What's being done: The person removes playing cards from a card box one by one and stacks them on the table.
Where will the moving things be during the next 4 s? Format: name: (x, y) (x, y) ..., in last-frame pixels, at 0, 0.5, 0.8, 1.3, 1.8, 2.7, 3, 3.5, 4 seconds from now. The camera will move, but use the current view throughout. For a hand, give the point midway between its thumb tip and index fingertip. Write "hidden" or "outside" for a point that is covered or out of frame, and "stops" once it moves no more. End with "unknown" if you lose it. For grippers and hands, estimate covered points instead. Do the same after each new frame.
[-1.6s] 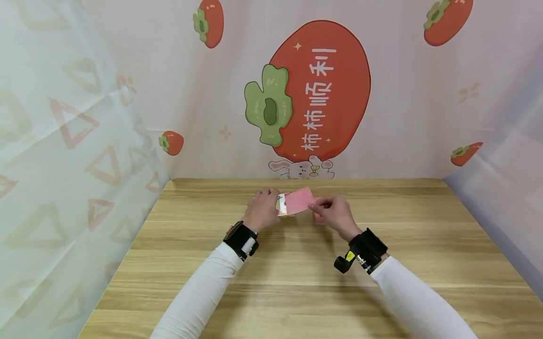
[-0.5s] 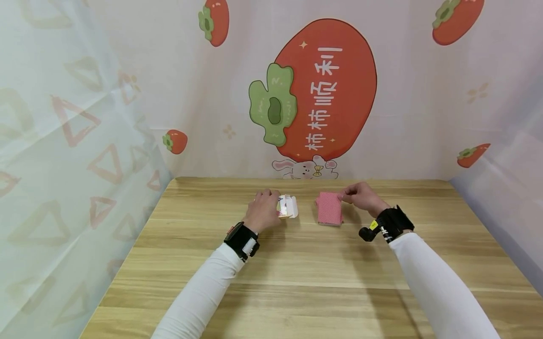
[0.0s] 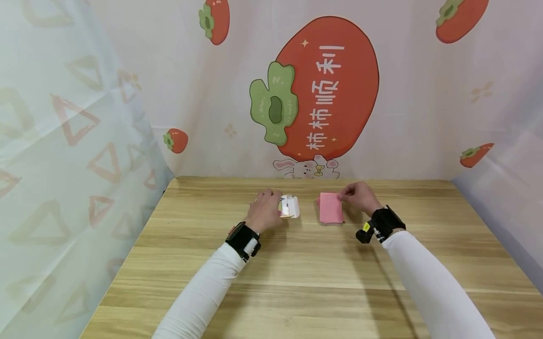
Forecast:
right hand: (336, 198) (334, 200) (334, 200) (335, 201) (335, 202) (296, 210) (295, 215) (296, 215) (305, 211)

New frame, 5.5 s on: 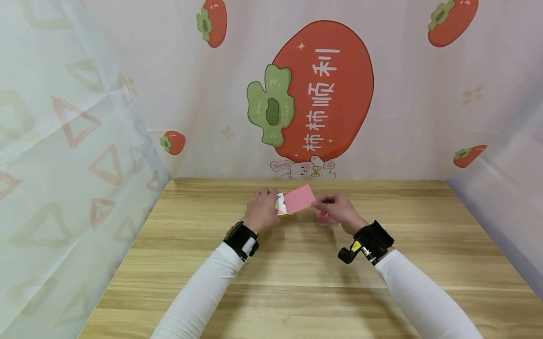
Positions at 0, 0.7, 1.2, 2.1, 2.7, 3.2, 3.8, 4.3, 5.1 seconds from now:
pink-backed playing card: (299, 199) (319, 201) (331, 210) (327, 209) (327, 210) (327, 210) (327, 210) (325, 218) (325, 218)
right hand: (311, 205) (331, 196) (341, 202) (333, 199) (332, 200) (332, 201) (331, 201) (304, 206) (295, 215)

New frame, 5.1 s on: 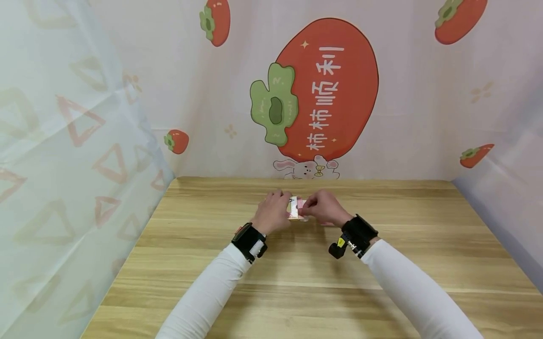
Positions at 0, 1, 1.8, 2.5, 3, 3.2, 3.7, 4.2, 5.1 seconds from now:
pink-backed playing card: (301, 206) (301, 204) (325, 207) (327, 206) (329, 208) (328, 208) (327, 208) (327, 209) (331, 214)
right hand: (298, 214) (311, 204) (332, 196) stops

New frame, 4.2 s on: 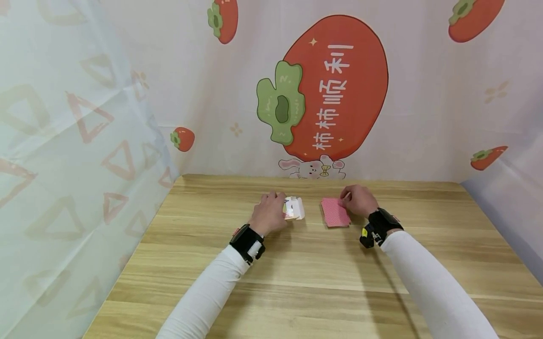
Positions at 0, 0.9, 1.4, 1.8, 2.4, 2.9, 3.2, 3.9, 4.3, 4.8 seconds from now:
pink-backed playing card: hidden hidden hidden hidden hidden (307, 207) (307, 206) (313, 203) (330, 200) (337, 205)
right hand: (337, 202) (335, 199) (302, 213) (300, 214) (302, 219) (310, 216) (313, 214) (322, 204) (335, 191) (339, 194)

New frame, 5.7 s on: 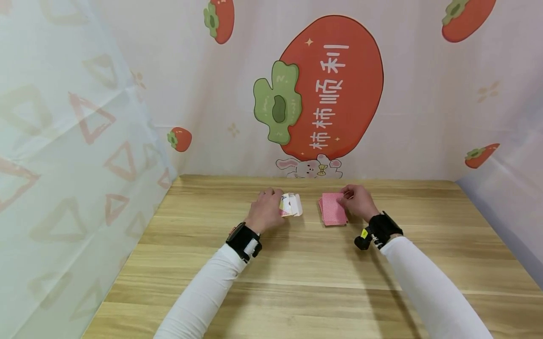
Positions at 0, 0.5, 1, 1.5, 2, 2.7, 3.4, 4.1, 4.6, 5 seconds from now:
right hand: (336, 199) (336, 200) (336, 201) (335, 202) (335, 203) (335, 202) (296, 212) (298, 218) (304, 215) (307, 211)

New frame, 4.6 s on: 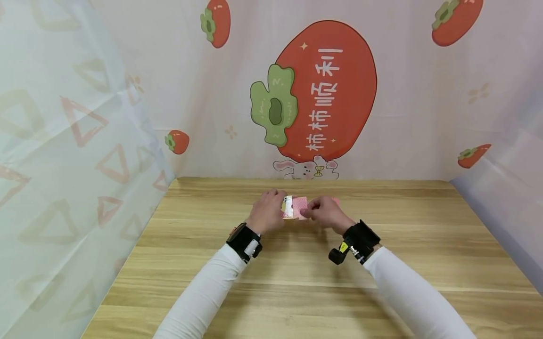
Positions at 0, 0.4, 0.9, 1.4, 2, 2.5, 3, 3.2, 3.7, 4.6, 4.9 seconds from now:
pink-backed playing card: (300, 207) (300, 204) (302, 200) (323, 193) (330, 206) (330, 209) stops
right hand: (301, 216) (303, 211) (309, 206) (329, 188) (332, 197) (333, 200) stops

